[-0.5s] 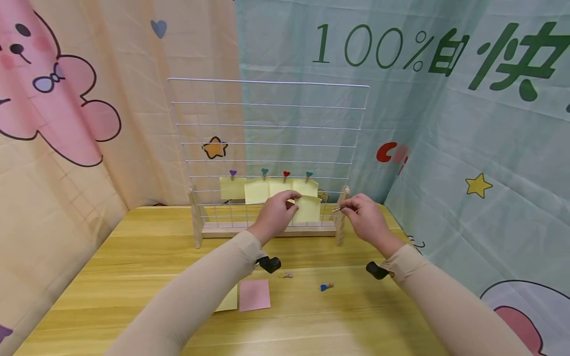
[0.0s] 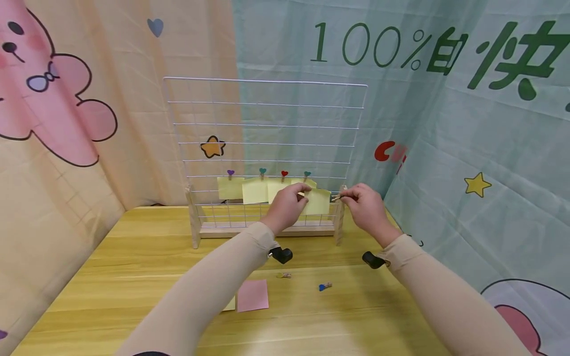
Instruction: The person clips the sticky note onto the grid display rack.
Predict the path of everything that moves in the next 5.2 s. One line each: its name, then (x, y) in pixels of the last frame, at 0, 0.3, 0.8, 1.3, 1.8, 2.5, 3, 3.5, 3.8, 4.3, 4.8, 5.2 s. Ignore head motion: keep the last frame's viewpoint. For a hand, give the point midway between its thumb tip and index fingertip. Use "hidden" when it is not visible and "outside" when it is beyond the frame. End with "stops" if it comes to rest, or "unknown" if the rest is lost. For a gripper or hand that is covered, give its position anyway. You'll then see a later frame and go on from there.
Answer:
yellow sticky note: (316, 202) (322, 198) (325, 194) (327, 192) stops
dark green heart clothespin: (337, 199) (336, 192) (337, 184) (337, 180) (335, 178) stops
left hand: (309, 195) (314, 191) (318, 188) (321, 185) stops
right hand: (340, 198) (338, 191) (340, 185) (339, 179) (338, 176) (336, 176) (336, 176) (335, 175) stops

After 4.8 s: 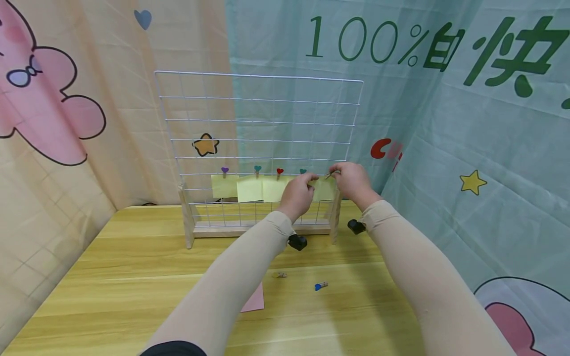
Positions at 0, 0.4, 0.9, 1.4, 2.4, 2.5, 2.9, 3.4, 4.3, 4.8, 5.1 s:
left hand: (315, 182) (315, 182) (316, 182) (315, 182) (316, 184) (316, 184) (315, 184) (314, 186) (288, 207) (265, 216) (255, 220)
right hand: (330, 173) (329, 171) (327, 169) (327, 168) (327, 170) (327, 170) (326, 170) (329, 170) (335, 188) (332, 201) (329, 207)

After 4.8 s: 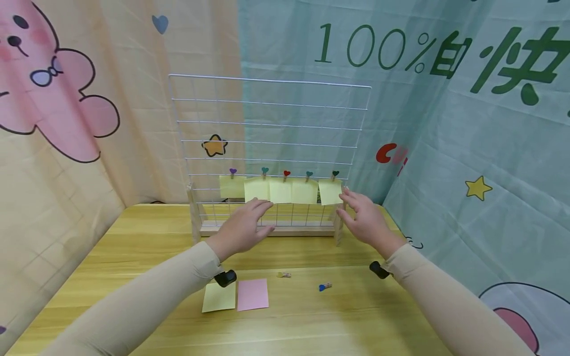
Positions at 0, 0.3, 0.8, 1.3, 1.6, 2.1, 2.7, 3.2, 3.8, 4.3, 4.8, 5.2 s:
left hand: (272, 216) (263, 220) (253, 227) (247, 234) (243, 239) (237, 244) (232, 251) (228, 258) (224, 264) (221, 274) (217, 288) (214, 293)
right hand: (337, 203) (335, 209) (334, 214) (334, 217) (334, 219) (332, 226) (330, 236) (328, 244) (326, 251) (323, 262) (321, 276) (321, 281)

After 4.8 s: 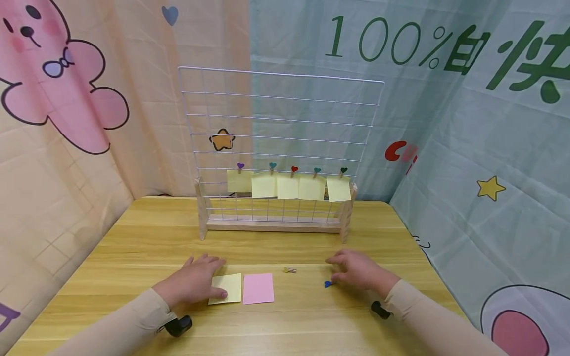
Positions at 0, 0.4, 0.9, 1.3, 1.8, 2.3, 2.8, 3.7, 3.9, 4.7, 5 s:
blue heart clothespin: (330, 283) (330, 283) (330, 283) (328, 283) (327, 281) (328, 274) (330, 268) stops
left hand: (223, 282) (221, 287) (220, 290) (219, 291) (218, 292) (215, 294) (213, 296) (213, 295) (213, 294) (219, 289) (222, 287)
right hand: (327, 273) (327, 278) (329, 284) (327, 286) (327, 284) (325, 280) (325, 274) stops

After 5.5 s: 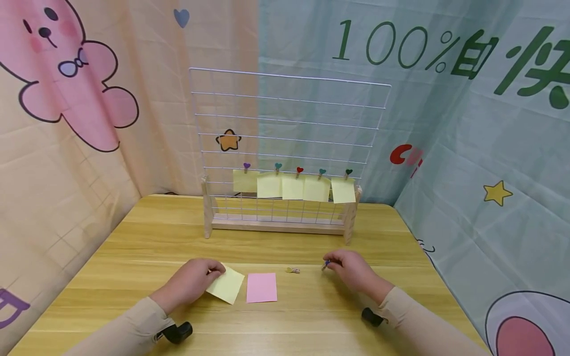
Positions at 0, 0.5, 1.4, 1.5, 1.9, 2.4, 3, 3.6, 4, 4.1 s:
yellow sticky note: (226, 284) (233, 263) (249, 218) (254, 211) (266, 188) (273, 172) (277, 162) (281, 155) stops
blue heart clothespin: (326, 264) (322, 248) (314, 224) (313, 219) (306, 196) (299, 174) (292, 155) (288, 138) stops
left hand: (219, 276) (224, 249) (240, 211) (242, 204) (253, 181) (261, 164) (267, 154) (268, 143) stops
right hand: (325, 265) (321, 249) (313, 225) (311, 220) (306, 198) (299, 174) (289, 153) (287, 136) stops

